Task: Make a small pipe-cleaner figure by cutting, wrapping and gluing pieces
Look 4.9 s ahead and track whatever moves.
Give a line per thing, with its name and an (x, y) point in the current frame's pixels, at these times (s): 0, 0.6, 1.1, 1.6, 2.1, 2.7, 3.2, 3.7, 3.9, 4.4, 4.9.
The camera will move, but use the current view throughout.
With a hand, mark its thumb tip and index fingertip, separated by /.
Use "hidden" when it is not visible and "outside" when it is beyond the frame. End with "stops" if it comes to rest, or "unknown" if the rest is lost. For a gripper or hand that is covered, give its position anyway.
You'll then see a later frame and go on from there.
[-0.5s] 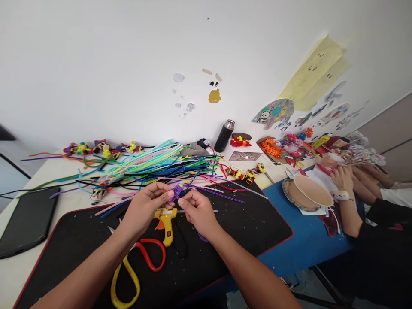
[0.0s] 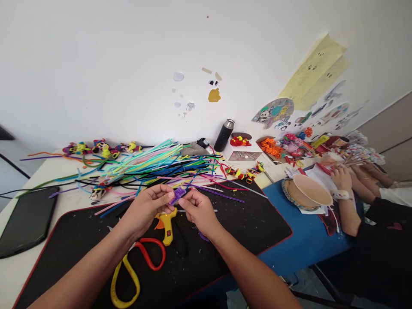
left hand: (180, 196)/(174, 194) (181, 194)/(176, 199) (181, 196)/(180, 199) (180, 201)/(180, 197) (178, 197)/(177, 193) (179, 197)/(177, 192) (179, 199)/(179, 193) (180, 201)/(184, 194) (181, 202)/(186, 195) (182, 198)/(185, 187) (181, 204)/(183, 193)

